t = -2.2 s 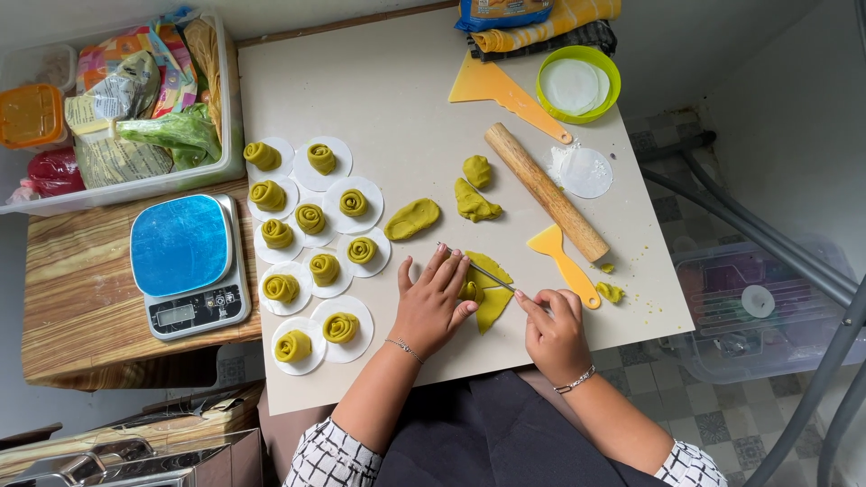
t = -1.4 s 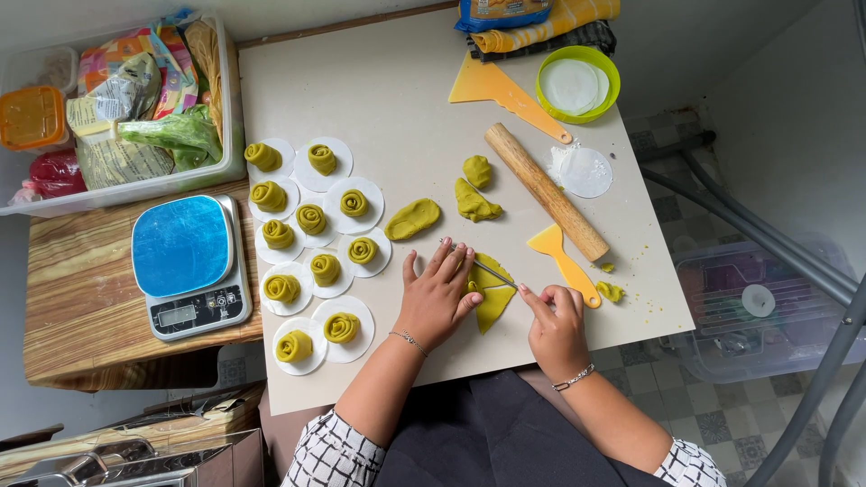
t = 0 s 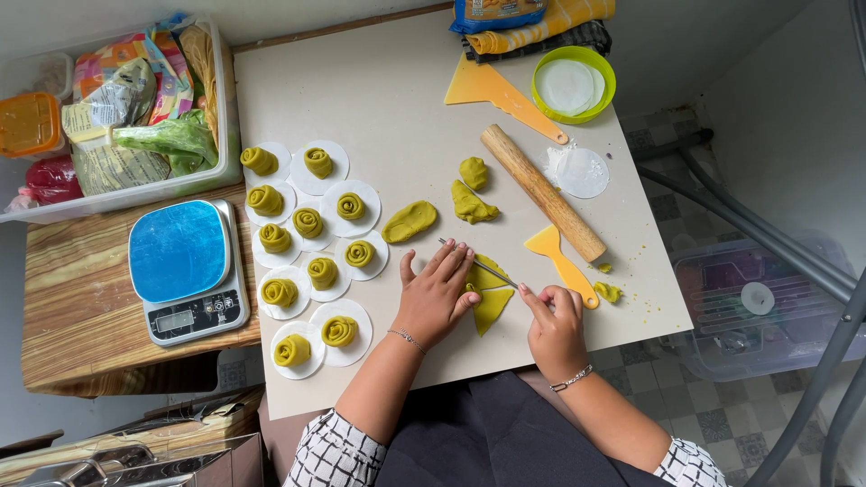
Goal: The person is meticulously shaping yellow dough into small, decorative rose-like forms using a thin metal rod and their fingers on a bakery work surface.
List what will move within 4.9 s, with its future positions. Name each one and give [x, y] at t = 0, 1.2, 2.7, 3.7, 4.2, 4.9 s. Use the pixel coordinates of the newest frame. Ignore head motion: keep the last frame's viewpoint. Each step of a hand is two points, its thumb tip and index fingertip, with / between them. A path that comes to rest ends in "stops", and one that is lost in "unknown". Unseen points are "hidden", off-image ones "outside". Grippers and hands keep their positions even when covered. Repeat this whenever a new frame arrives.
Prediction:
left hand: [481, 301]/[470, 256] [490, 291]/[475, 245] [482, 282]/[478, 244] [477, 295]/[470, 251] [480, 285]/[473, 241] [471, 286]/[471, 246]

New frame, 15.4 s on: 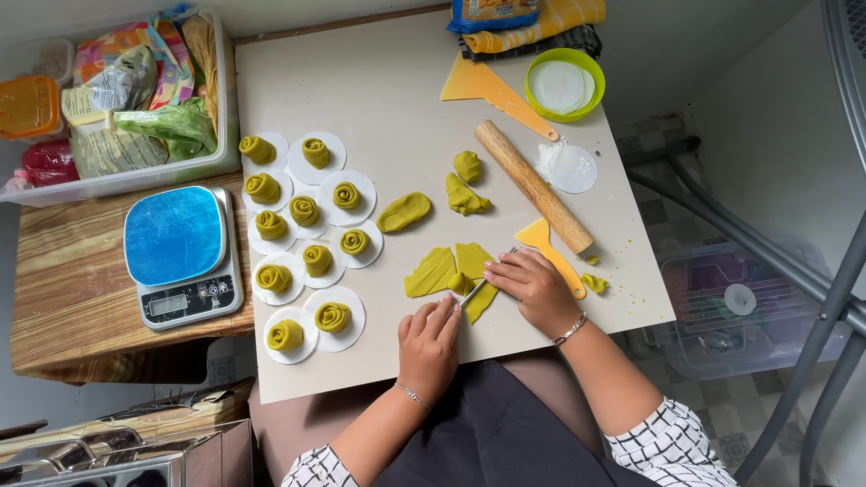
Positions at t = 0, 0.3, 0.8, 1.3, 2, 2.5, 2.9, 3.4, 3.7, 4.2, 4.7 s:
thin metal rod: [479, 285] [482, 289] [483, 298] [486, 299] [487, 295] [491, 303] [495, 306] [500, 302] [495, 293] [496, 285] [506, 294]
left hand: [449, 321]/[460, 309] [448, 328]/[465, 312] [457, 333]/[467, 319] [451, 338]/[470, 321] [438, 340]/[460, 315] [446, 336]/[467, 323] [442, 343]/[469, 330] [452, 345]/[471, 332] [449, 342]/[464, 325] [434, 347]/[463, 315] [458, 354]/[472, 326]
right hand: [504, 280]/[487, 278] [520, 289]/[490, 283] [538, 300]/[495, 285] [540, 302]/[498, 284] [543, 301]/[499, 276] [548, 304]/[504, 283] [552, 307]/[509, 287] [553, 306]/[512, 291] [547, 305]/[506, 284] [550, 303]/[507, 282] [557, 311]/[517, 291]

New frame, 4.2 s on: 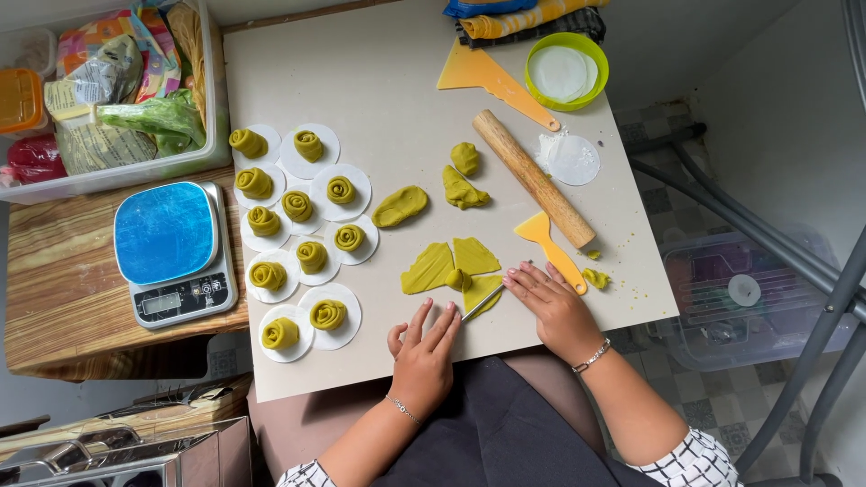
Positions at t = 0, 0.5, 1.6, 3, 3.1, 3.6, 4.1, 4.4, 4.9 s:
thin metal rod: [487, 298] [496, 307] [508, 247] [493, 238] stops
small yellow plastic scraper: [551, 249] [551, 249] [551, 249] [569, 243] [562, 254] [563, 260] [539, 305] [527, 309] [516, 311]
left hand: [430, 348]/[459, 315] [454, 355]/[469, 327] [471, 332]/[476, 305] [477, 348]/[472, 314] [477, 347]/[474, 313] [474, 344]/[464, 308] [471, 345]/[464, 314] [471, 345]/[464, 314] [469, 327]/[463, 304]
right hand: [549, 301]/[504, 280] [556, 310]/[515, 290] [565, 275]/[548, 264] [597, 275]/[596, 264] [600, 280]/[594, 258] [590, 281]/[587, 261] [572, 307]/[564, 296] [551, 311]/[545, 302] [539, 315]/[529, 305]

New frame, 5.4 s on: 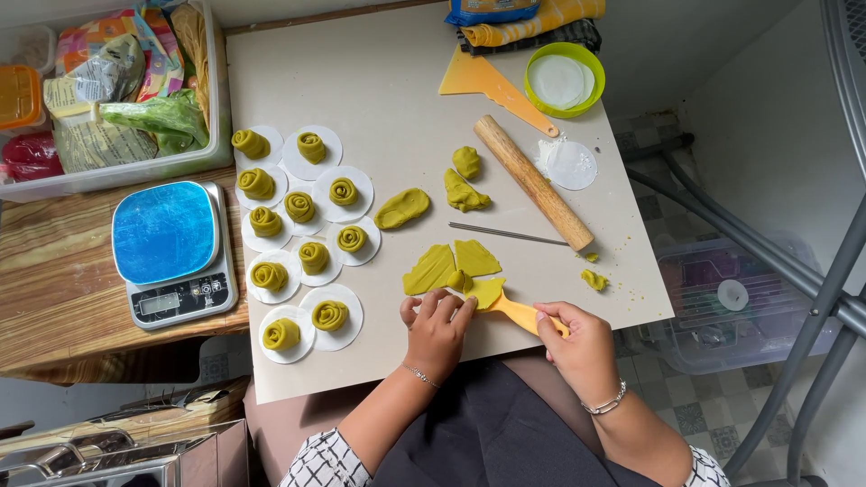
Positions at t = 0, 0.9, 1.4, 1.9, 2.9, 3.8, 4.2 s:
small yellow plastic scraper: [520, 313] [547, 262] stops
flat yellow dough petal: [484, 292] [481, 293] [470, 282] [471, 278] [463, 274] [462, 264] [460, 272]
left hand: [471, 306]/[472, 304] [461, 302]/[465, 300] [456, 295]/[456, 287] [451, 290]/[453, 288] [466, 286]/[444, 270] [459, 282]/[452, 276] [452, 283]/[453, 277]
right hand: [544, 316]/[534, 306] [504, 292]/[492, 288] [481, 278]/[475, 268] [477, 275]/[472, 263] [468, 267]/[463, 252] [465, 261]/[465, 241] [465, 262]/[462, 261]

